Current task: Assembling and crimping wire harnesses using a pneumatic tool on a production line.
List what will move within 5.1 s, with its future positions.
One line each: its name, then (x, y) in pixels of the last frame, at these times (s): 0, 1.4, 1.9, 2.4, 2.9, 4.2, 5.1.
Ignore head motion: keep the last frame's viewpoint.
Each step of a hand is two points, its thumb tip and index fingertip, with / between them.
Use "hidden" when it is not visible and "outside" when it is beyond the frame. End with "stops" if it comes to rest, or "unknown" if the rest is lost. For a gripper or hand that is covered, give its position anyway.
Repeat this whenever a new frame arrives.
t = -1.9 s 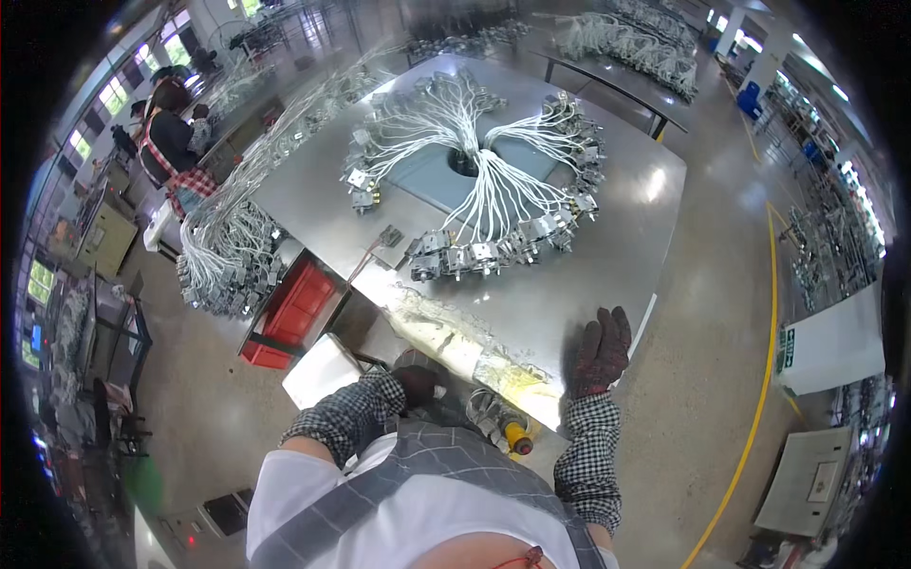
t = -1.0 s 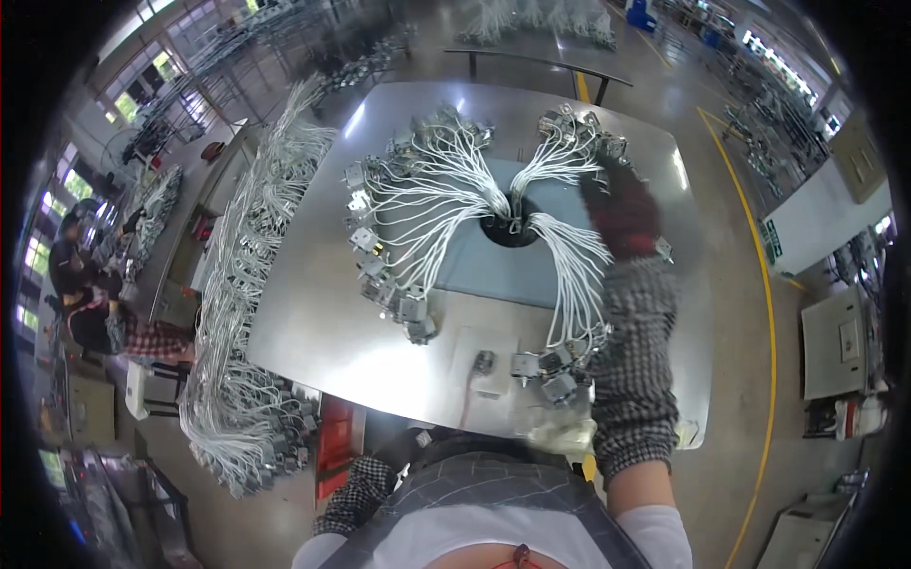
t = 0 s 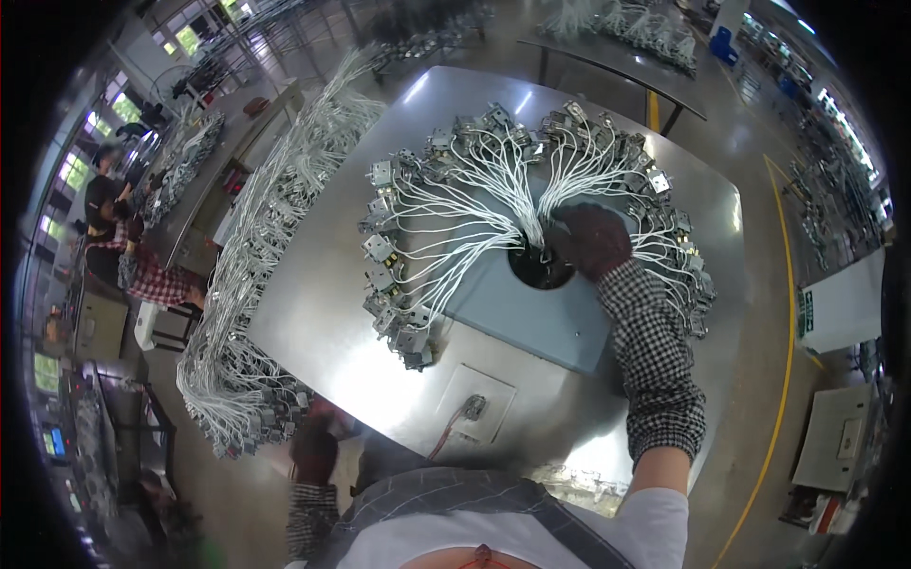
yellow electric screwdriver: (616, 536) (616, 536) (616, 536) (616, 536) (612, 531) (567, 450) (578, 413)
bunch of thermostats with white leads: (658, 263) (657, 275) (639, 269) stops
metal thermostat with white lead: hidden hidden (427, 405) (412, 388) (445, 363) (453, 418) hidden
left hand: (324, 430)/(330, 416) (541, 282)/(534, 263) (429, 395)/(455, 354) (407, 360)/(433, 340) (428, 378)/(435, 362) (459, 422)/(471, 395) (434, 335)/(430, 327)
right hand: (549, 238)/(555, 216) (567, 249)/(584, 264) (580, 432)/(594, 402) (598, 528)/(583, 532) (621, 519)/(639, 510) (601, 406)/(615, 379) (607, 368)/(607, 355)

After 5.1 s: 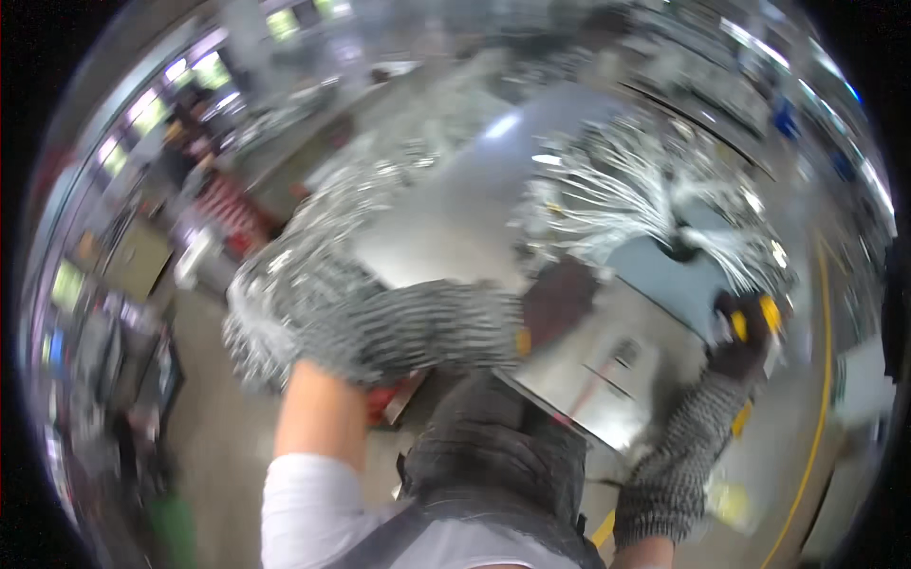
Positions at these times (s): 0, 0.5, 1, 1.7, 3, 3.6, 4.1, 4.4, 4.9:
yellow electric screwdriver: (749, 321) (743, 330) (743, 325) (763, 332) (725, 331) (738, 333) (745, 341) (731, 338) (732, 335)
metal thermostat with white lead: hidden hidden hidden hidden (597, 313) (607, 320) (634, 348) stops
left hand: (572, 288)/(569, 279) (600, 306)/(599, 300) (613, 279)/(612, 274) (628, 369)/(645, 321) (590, 345)/(612, 294) (626, 338)/(640, 290) (621, 371)/(646, 325) (615, 371)/(642, 329) (594, 353)/(615, 305)
right hand: (749, 308)/(744, 301) (756, 302)/(759, 299) (754, 302)/(758, 297) (784, 340)/(820, 292) (718, 318)/(792, 312) (750, 319)/(810, 308) (756, 329)/(813, 323) (713, 329)/(775, 317) (717, 322)/(792, 311)

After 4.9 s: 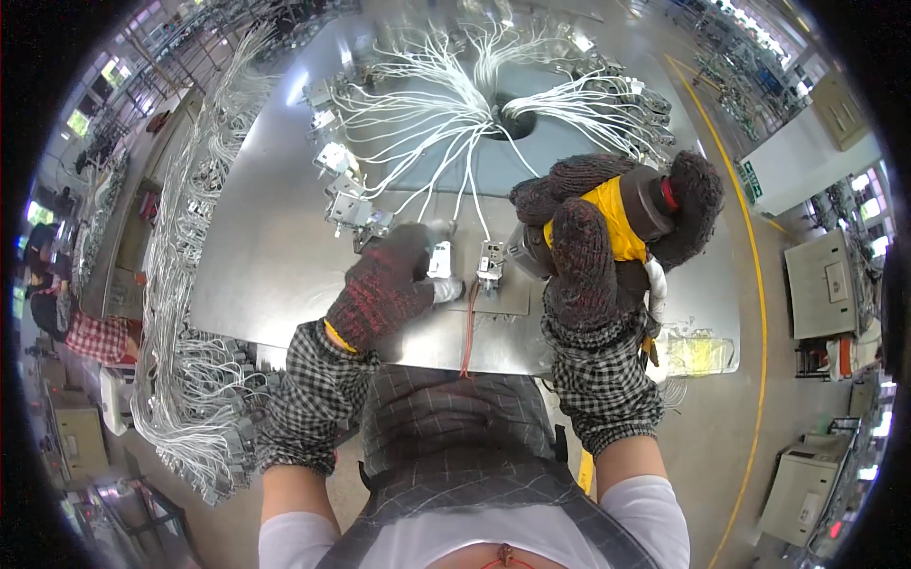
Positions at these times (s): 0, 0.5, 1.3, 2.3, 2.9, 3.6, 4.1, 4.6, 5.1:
yellow electric screwdriver: (605, 220) (636, 216) (608, 217) (656, 210) (607, 224) (660, 213) (619, 218) (596, 227) (609, 228)
metal thermostat with white lead: (440, 260) (489, 259) (493, 264) (493, 264) hidden hidden hidden hidden hidden
metal thermostat with white lead: hidden hidden (419, 260) (501, 255) (527, 287) stops
metal thermostat with white lead: hidden hidden hidden (382, 228) (382, 228) (483, 243) (490, 265) stops
metal thermostat with white lead: hidden hidden hidden hidden hidden (378, 215) (378, 215) (378, 215) (429, 257)
left hand: (453, 292)/(450, 227) (510, 294)/(504, 232) (421, 268)/(427, 229) (524, 305)/(511, 228) (450, 251)/(423, 186) (518, 283)/(509, 218) (501, 298)/(503, 231) (490, 292)/(497, 243) (453, 278)/(450, 202)
right hand: (575, 205)/(690, 148) (646, 194)/(735, 162) (580, 194)/(685, 146) (680, 179)/(748, 160) (566, 212)/(680, 154) (675, 184)/(754, 163) (615, 187)/(711, 147) (570, 210)/(678, 150) (587, 207)/(694, 158)

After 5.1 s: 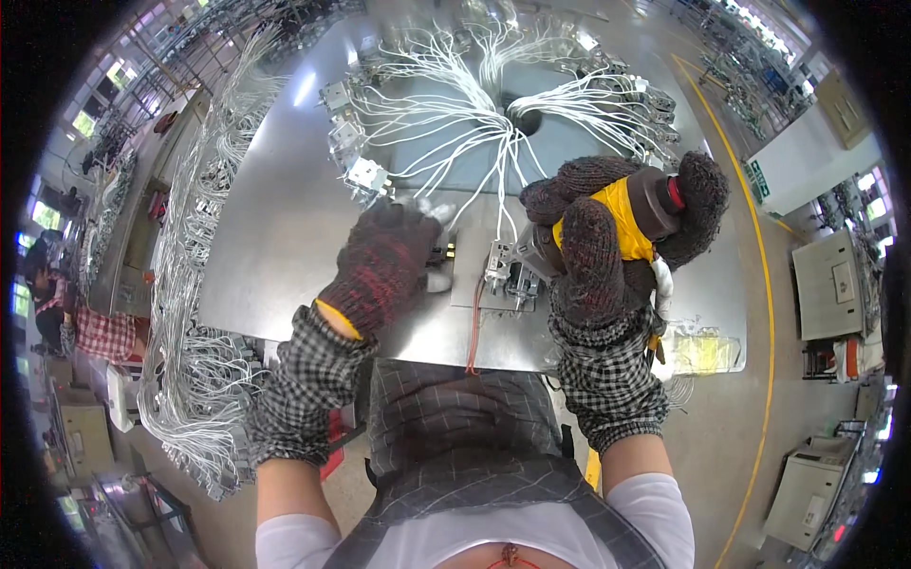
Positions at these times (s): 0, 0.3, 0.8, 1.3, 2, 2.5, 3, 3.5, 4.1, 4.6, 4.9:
yellow electric screwdriver: (609, 222) (614, 220) (643, 208) (621, 220) (596, 206) (653, 205) (629, 216) (599, 221) (607, 215) (610, 208) (650, 202)
metal thermostat with white lead: (434, 253) (454, 246) (492, 255) (503, 263) (546, 287) (546, 287) (546, 287) (546, 287) hidden hidden hidden
metal thermostat with white lead: (367, 176) (367, 176) (367, 176) (367, 176) (398, 207) (504, 251) (491, 260) (496, 270) stops
metal thermostat with white lead: hidden hidden hidden hidden hidden (387, 215) (387, 215) (387, 215) (422, 238) (452, 237) (476, 250)
left hand: (459, 275)/(455, 200) (464, 263)/(462, 222) (498, 285)/(496, 224) (502, 285)/(505, 236) (419, 223)/(406, 181) (514, 284)/(511, 219) (500, 283)/(505, 235) (496, 288)/(496, 234) (428, 247)/(435, 218) (459, 229)/(475, 211) (493, 275)/(491, 211)
right hand: (587, 201)/(694, 151) (587, 196)/(696, 148) (650, 180)/(744, 149) (608, 195)/(716, 145) (556, 183)/(660, 121) (660, 173)/(735, 145) (619, 189)/(715, 146) (578, 201)/(683, 143) (553, 205)/(670, 134) (571, 196)/(679, 132) (650, 167)/(723, 137)

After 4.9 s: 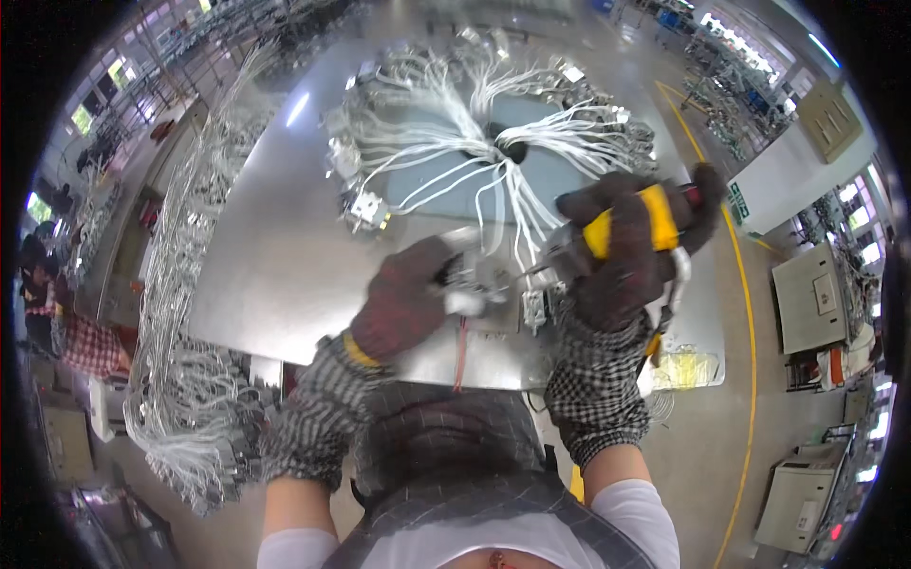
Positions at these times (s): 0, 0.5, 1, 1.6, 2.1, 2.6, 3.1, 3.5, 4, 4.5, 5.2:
yellow electric screwdriver: (626, 228) (647, 232) (591, 238) (590, 222) (612, 234) (586, 239) (589, 229) (644, 227) (592, 236) (583, 244) (583, 249)
bunch of thermostats with white leads: hidden hidden hidden hidden (389, 149) (389, 149) (389, 149) (389, 149) (389, 149) (380, 146) (382, 246)
metal thermostat with white lead: (467, 273) (498, 268) (490, 287) (475, 290) (475, 290) hidden hidden hidden hidden hidden hidden
metal thermostat with white lead: (369, 209) (369, 209) (369, 209) (454, 248) (483, 277) (485, 285) (485, 285) (485, 285) hidden hidden hidden
metal thermostat with white lead: hidden hidden hidden hidden (391, 252) (411, 261) (433, 270) (508, 284) (494, 286) (484, 284) (484, 284)
left hand: (481, 297)/(480, 237) (510, 307)/(508, 244) (489, 317)/(483, 261) (434, 259)/(439, 214) (492, 316)/(486, 257) (459, 304)/(456, 229) (424, 251)/(436, 231) (508, 308)/(499, 244) (500, 310)/(492, 262) (479, 180)/(466, 122) (448, 228)/(455, 190)
right hand: (626, 197)/(694, 167) (659, 207)/(725, 180) (528, 222)/(573, 175) (552, 214)/(630, 159) (607, 211)/(683, 169) (541, 225)/(640, 168) (566, 210)/(648, 158) (643, 209)/(706, 167) (590, 220)/(673, 176) (558, 224)/(660, 181) (562, 229)/(659, 187)

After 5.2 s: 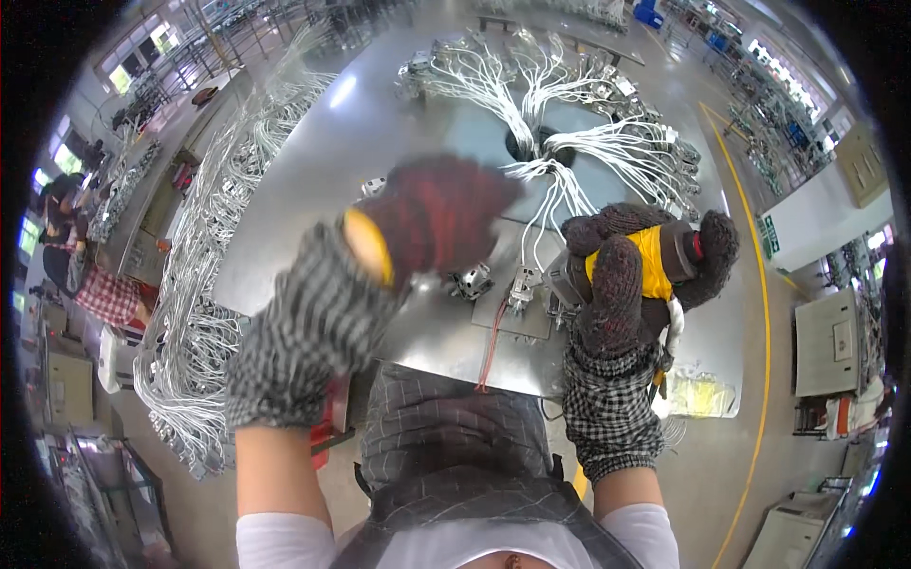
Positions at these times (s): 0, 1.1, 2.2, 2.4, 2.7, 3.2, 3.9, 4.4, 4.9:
yellow electric screwdriver: (629, 265) (657, 262) (647, 254) (690, 257) (648, 256) (648, 257) (629, 268) (696, 263) (650, 260)
bunch of thermostats with white leads: (427, 235) (449, 208) stops
metal thermostat with white lead: (473, 280) (517, 282) (550, 307) (550, 307) (550, 307) (550, 307) (550, 307) hidden hidden
metal thermostat with white lead: hidden hidden (485, 250) (540, 283) (523, 280) (527, 281) (539, 294) stops
metal thermostat with white lead: hidden hidden hidden hidden hidden hidden hidden (544, 274) (517, 278)
left hand: (492, 226)/(503, 188) (527, 311)/(531, 259) (502, 272)/(499, 227) (542, 325)/(544, 253) (525, 319)/(523, 258) (528, 319)/(533, 260) (473, 284)/(487, 251) (548, 307)/(550, 244) (526, 316)/(531, 257)
right hand: (611, 242)/(708, 213) (660, 233)/(742, 212) (651, 235)/(728, 199) (702, 229)/(771, 219) (648, 230)/(736, 201) (643, 235)/(734, 205) (624, 242)/(708, 209) (705, 241)/(757, 213) (651, 231)/(741, 207)

